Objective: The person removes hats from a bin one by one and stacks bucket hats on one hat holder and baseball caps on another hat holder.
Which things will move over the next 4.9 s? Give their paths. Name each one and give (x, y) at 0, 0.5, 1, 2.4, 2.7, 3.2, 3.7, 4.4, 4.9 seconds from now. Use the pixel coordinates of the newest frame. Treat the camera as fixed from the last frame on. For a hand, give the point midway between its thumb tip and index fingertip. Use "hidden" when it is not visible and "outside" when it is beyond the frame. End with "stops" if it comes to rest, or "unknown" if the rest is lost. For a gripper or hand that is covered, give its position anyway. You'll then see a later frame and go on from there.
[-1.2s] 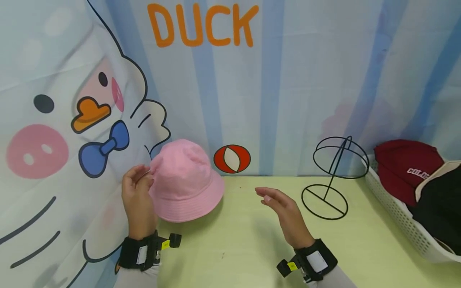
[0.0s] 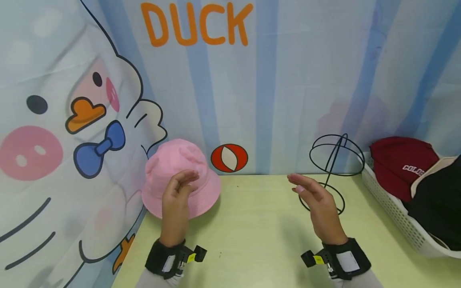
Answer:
left hand: (195, 175) (202, 177) (204, 177) (207, 180) (210, 182) (216, 184) (218, 185) stops
right hand: (290, 178) (314, 171) (338, 168) (374, 171) (375, 172) (375, 177) stops

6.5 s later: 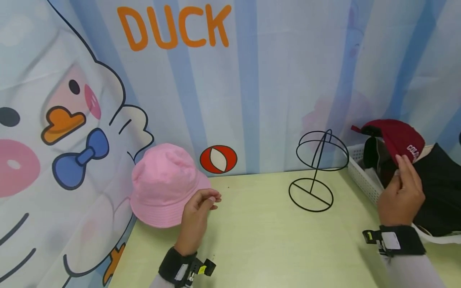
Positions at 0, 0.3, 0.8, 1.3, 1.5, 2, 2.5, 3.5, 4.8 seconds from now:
dark red Colorado baseball cap: (397, 146) (400, 146) (399, 145) (390, 147) (391, 147) (389, 143) (388, 140) (387, 132) (331, 148)
left hand: (217, 192) (218, 192) (220, 192) (220, 192) (220, 193) (221, 193) (221, 193) (223, 194) (231, 196)
right hand: (384, 161) (393, 161) (397, 160) (398, 160) (400, 159) (404, 158) (410, 158) (424, 162) (375, 168)

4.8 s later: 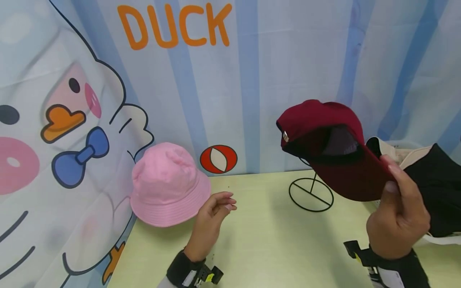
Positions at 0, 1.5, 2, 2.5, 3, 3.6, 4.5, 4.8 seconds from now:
dark red Colorado baseball cap: (331, 147) (273, 182) (265, 189) (254, 196) (242, 201) (240, 196) (242, 189) (243, 187)
left hand: (231, 196) (237, 201) (240, 203) (240, 201) (244, 205) (244, 205) (236, 197) (233, 197)
right hand: (376, 168) (309, 185) (294, 191) (279, 201) (265, 212) (257, 218) (259, 213) (274, 197)

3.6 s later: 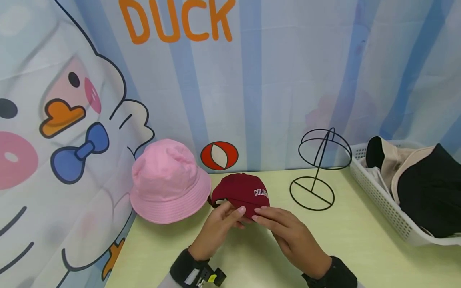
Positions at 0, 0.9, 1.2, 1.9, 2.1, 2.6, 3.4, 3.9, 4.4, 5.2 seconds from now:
dark red Colorado baseball cap: (241, 194) (243, 187) (244, 185) (248, 180) (249, 181) (252, 179) (261, 169) (272, 151) (281, 129) (305, 111)
left hand: (245, 203) (236, 195) (233, 195) (231, 194) (232, 194) (233, 194) (243, 191) (251, 178) (251, 154) (265, 138)
right hand: (258, 217) (260, 211) (275, 195) (282, 191) (279, 192) (281, 190) (297, 176) (310, 160) (323, 144) (342, 132)

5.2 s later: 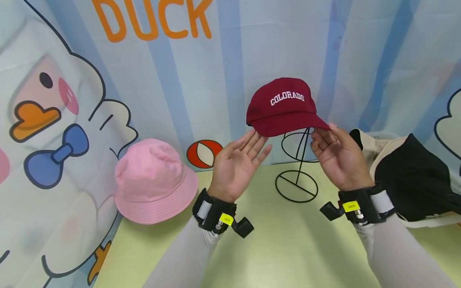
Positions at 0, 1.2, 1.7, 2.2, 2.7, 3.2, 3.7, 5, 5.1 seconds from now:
dark red Colorado baseball cap: (285, 107) (306, 127) (310, 138) (309, 145) (310, 150) (309, 154) (308, 156) (304, 160) (304, 160)
left hand: (247, 134) (273, 147) (277, 156) (278, 162) (278, 166) (274, 168) (273, 172) (272, 179) (272, 180)
right hand: (319, 127) (337, 146) (339, 158) (338, 165) (337, 168) (335, 170) (333, 171) (329, 177) (328, 178)

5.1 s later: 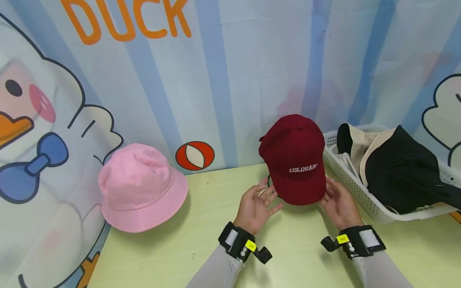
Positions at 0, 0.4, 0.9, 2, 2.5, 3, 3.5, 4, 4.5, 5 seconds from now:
left hand: (263, 179) (261, 179) (257, 177) (256, 171) (262, 173) (266, 175) (268, 176) (269, 177) stops
right hand: (319, 175) (318, 174) (322, 171) (324, 161) (332, 161) (344, 149) (355, 133) (364, 125) (373, 122) (375, 131)

